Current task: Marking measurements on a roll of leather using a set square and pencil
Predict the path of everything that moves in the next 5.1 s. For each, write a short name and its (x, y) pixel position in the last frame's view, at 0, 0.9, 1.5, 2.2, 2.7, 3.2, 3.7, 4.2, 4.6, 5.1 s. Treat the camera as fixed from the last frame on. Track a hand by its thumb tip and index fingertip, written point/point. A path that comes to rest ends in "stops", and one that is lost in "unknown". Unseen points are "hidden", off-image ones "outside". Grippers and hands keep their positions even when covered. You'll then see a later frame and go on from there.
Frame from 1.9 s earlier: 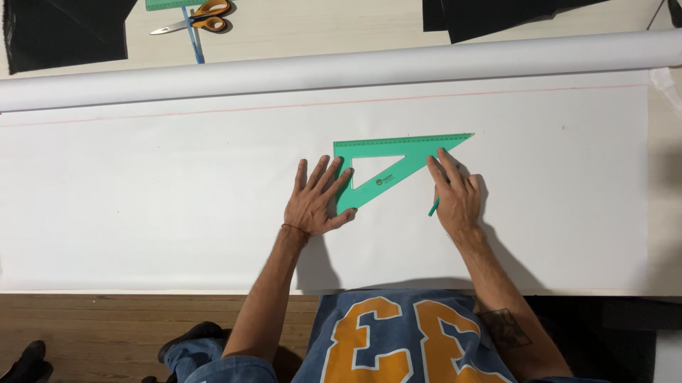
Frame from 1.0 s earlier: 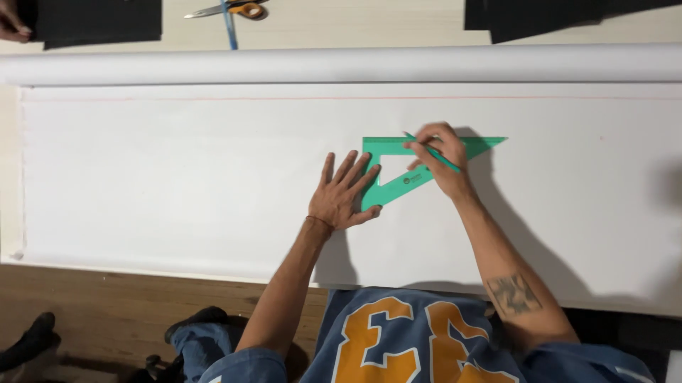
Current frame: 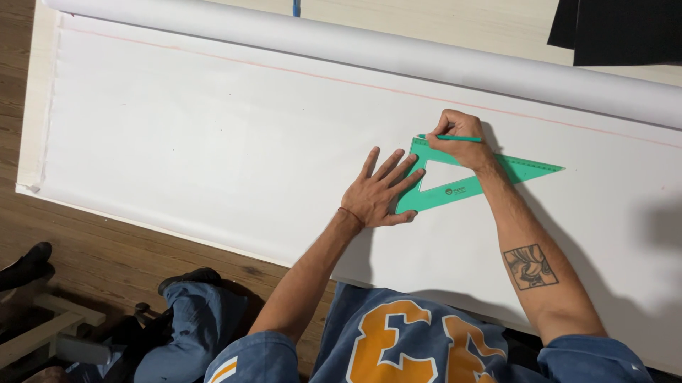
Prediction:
green triangular set square: (461, 182) (455, 186) (381, 171) (386, 167) (385, 166) (380, 165) (376, 165) (377, 163) (380, 168) (388, 165)
green pencil: (452, 138) (468, 182) (411, 207) (415, 205) (416, 204) (378, 119) (372, 121) (374, 118) (405, 117) (444, 205)
left hand: (416, 213)/(425, 170) (412, 218)/(420, 174) (338, 204)/(343, 161) (344, 199)/(348, 159) (344, 197)/(347, 157) (340, 198)/(345, 157) (339, 196)/(343, 155) (338, 198)/(343, 156) (339, 200)/(343, 158) (346, 224)/(338, 193)
right hand: (426, 137)/(435, 132) (460, 160)/(450, 156) (422, 182)/(412, 169) (424, 182)/(418, 166) (420, 177)/(419, 163) (354, 121)/(359, 113) (352, 125)/(357, 120) (353, 124)/(358, 119) (380, 105)/(387, 103) (451, 186)/(440, 165)

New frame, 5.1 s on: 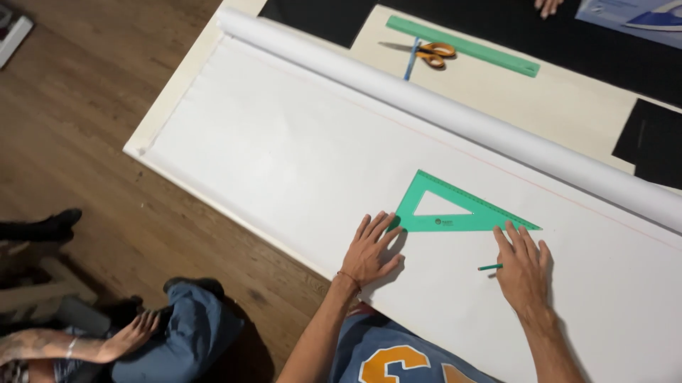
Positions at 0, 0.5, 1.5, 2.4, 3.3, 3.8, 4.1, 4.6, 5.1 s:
green triangular set square: (452, 216) (403, 201) (390, 187) (390, 185) (383, 182) (381, 178) (382, 180) (381, 179) (332, 158)
green pencil: (492, 267) (438, 248) (410, 223) (408, 222) (390, 150) (389, 147) (390, 146) (404, 152) (366, 207)
left hand: (403, 256)/(402, 227) (365, 243)/(362, 215) (359, 197)/(365, 163) (358, 191)/(364, 161) (356, 190)/(362, 160) (355, 188)/(360, 159) (355, 188)/(361, 159) (353, 189)/(359, 159) (301, 165)/(308, 137)
right hand: (503, 252)/(496, 230) (447, 232)/(444, 209) (425, 216)/(421, 192) (423, 216)/(421, 191) (368, 148)/(373, 143) (370, 147)/(374, 144) (369, 146)/(375, 144) (387, 140)/(391, 136) (382, 191)/(376, 170)

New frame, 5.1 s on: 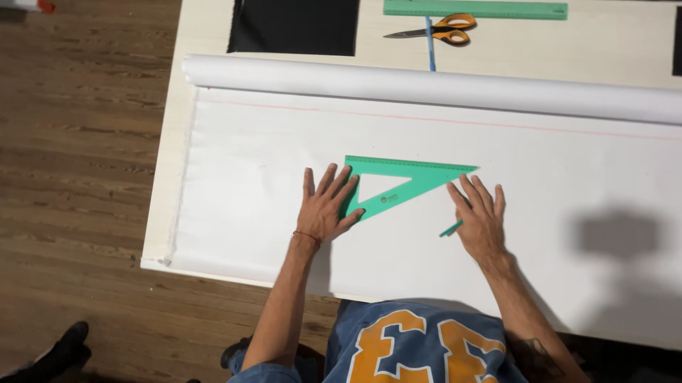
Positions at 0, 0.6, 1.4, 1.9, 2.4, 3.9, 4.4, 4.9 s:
green triangular set square: (394, 189) (389, 186) (395, 186) (394, 187) (389, 187) (390, 185) (383, 187) (330, 179)
green pencil: (453, 228) (442, 219) (441, 219) (444, 218) (382, 146) (394, 137) (438, 204) (376, 204)
left hand: (365, 210)/(359, 176) (360, 209)/(352, 175) (361, 212)/(357, 174) (361, 212)/(358, 174) (359, 214)/(355, 176) (360, 211)/(356, 172) (346, 213)/(343, 176) (296, 207)/(292, 168)
right hand: (461, 203)/(449, 184) (452, 199)/(442, 179) (451, 197)/(446, 177) (448, 193)/(448, 172) (359, 154)/(362, 146) (372, 133)/(373, 127) (444, 188)/(431, 175) (389, 185)/(373, 171)

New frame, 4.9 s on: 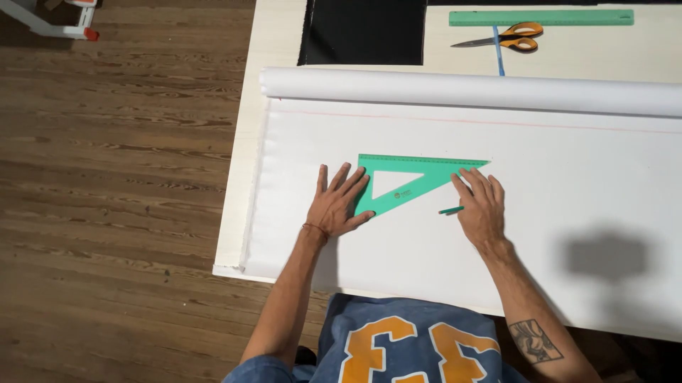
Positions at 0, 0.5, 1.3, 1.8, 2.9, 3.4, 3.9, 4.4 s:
green triangular set square: (407, 185) (402, 187) (399, 182) (396, 186) (394, 186) (355, 181) (339, 182) (332, 183)
green pencil: (454, 210) (450, 212) (458, 210) (384, 144) (384, 146) (402, 196) (380, 209) (377, 210)
left hand: (374, 213)/(369, 176) (368, 211)/(364, 175) (367, 211)/(363, 174) (367, 213)/(362, 176) (365, 214)/(360, 178) (325, 210)/(319, 175) (310, 200)/(302, 173) (309, 196)/(296, 172)
right hand: (466, 190)/(451, 176) (463, 190)/(444, 179) (460, 186)/(446, 176) (363, 153)/(366, 147) (365, 153)/(367, 148) (405, 181)/(392, 169) (390, 186)/(372, 176) (384, 184)/(365, 177)

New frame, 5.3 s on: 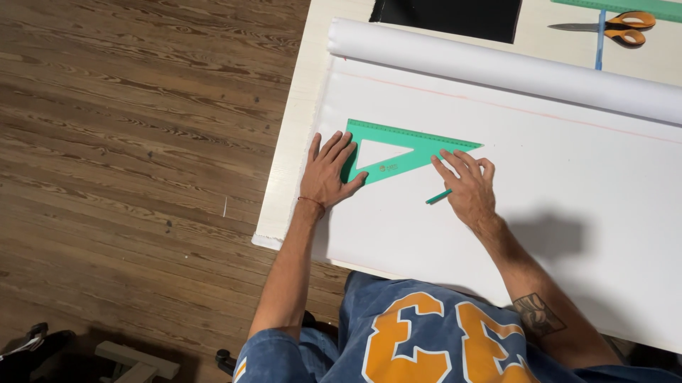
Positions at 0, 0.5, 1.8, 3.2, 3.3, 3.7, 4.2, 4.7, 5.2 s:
green triangular set square: (394, 161) (393, 159) (389, 159) outside outside outside outside outside outside
green pencil: (440, 196) (405, 123) (389, 107) outside outside outside outside outside outside
left hand: (368, 172)/(357, 143) (369, 173)/(357, 144) (367, 172)/(356, 145) outside outside outside outside outside outside
right hand: (448, 173)/(433, 159) (381, 119)/(384, 113) (365, 111)/(368, 107) outside outside outside outside outside outside

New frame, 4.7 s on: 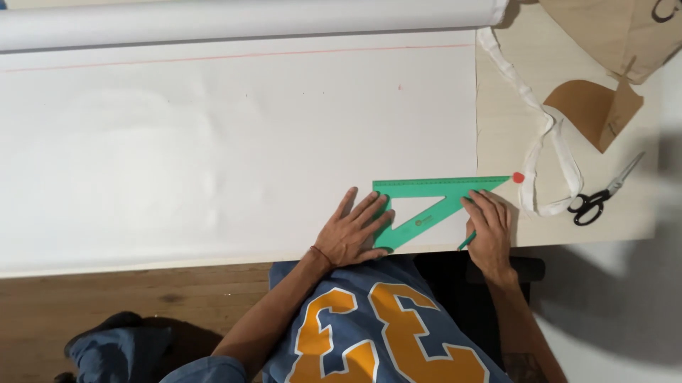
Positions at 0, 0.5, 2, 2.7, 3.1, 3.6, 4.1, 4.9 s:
green triangular set square: (426, 212) (454, 216) (461, 217) (458, 217) (457, 218) (395, 219) (389, 222) (387, 219)
green pencil: (469, 238) (489, 242) (438, 177) (440, 178) (461, 164) (440, 227) (438, 237) (437, 237)
left hand: (391, 255)/(396, 213) (413, 256)/(419, 217) (415, 261)/(424, 219) (412, 260)/(420, 216) (411, 262)/(419, 218) (355, 256)/(351, 218) (351, 260)/(347, 220) (351, 254)/(344, 214)
right hand: (476, 212)/(462, 198) (498, 214)/(487, 204) (415, 184)/(418, 177) (413, 182)/(420, 178) (432, 163)/(441, 159) (443, 198)/(430, 194) (438, 211)/(424, 200) (436, 210)/(426, 197)

